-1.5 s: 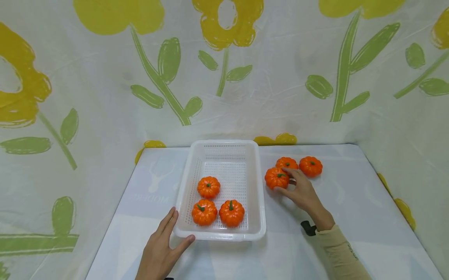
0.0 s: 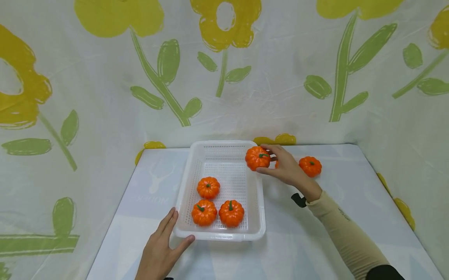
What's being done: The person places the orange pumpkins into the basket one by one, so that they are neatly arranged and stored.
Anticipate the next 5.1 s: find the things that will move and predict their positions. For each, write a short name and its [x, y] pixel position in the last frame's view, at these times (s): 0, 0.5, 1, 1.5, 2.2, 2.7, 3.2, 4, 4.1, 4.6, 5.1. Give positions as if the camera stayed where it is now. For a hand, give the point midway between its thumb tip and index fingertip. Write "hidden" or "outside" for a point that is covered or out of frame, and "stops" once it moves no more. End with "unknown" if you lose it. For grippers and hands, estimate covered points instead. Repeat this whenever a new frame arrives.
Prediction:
small orange pumpkin: [257, 159] [246, 159] [239, 164] [233, 170] [230, 182] [231, 186] stops
right hand: [257, 158] [245, 158] [238, 164] [230, 170] [227, 183] [228, 187] [227, 187] [226, 181] [227, 180] [234, 170] [258, 157]

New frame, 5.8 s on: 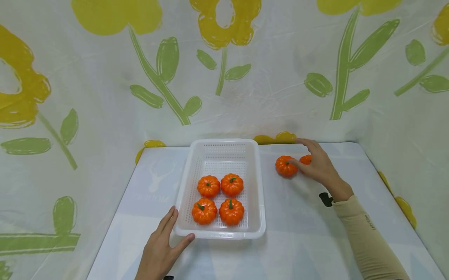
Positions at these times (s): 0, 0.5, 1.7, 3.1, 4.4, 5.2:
small orange pumpkin: [308, 163] [308, 163] [310, 165] [303, 153] [250, 144] [221, 141]
right hand: [292, 152] [309, 157] [310, 165] [303, 153] [249, 144] [218, 141]

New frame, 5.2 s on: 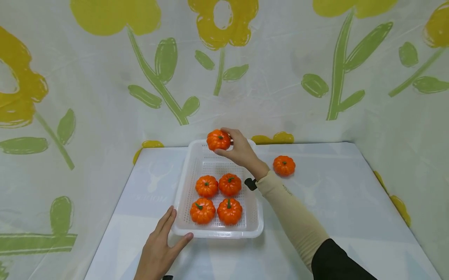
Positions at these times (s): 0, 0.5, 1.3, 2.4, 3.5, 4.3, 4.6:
small orange pumpkin: [219, 141] [210, 153] [209, 165] stops
right hand: [216, 140] [206, 152] [206, 164] [207, 161] [229, 144] [260, 148] [272, 152]

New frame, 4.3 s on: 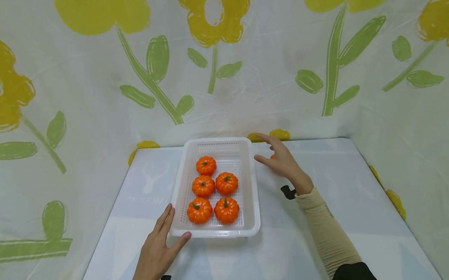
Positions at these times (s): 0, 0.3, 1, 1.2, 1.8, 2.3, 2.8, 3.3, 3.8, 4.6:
small orange pumpkin: [280, 163] [280, 163] [280, 163] [280, 162] [280, 163] [280, 161] [280, 157] [274, 150] [263, 143] [238, 137]
right hand: [256, 146] [267, 150] [280, 160] [279, 161] [280, 162] [280, 161] [281, 156] [273, 149] [262, 142] [235, 137]

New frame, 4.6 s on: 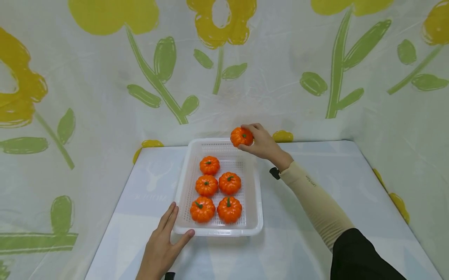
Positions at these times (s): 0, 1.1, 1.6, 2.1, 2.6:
small orange pumpkin: [242, 138] [231, 158] [231, 162] stops
right hand: [239, 137] [227, 158] [228, 162] [228, 164] [230, 155]

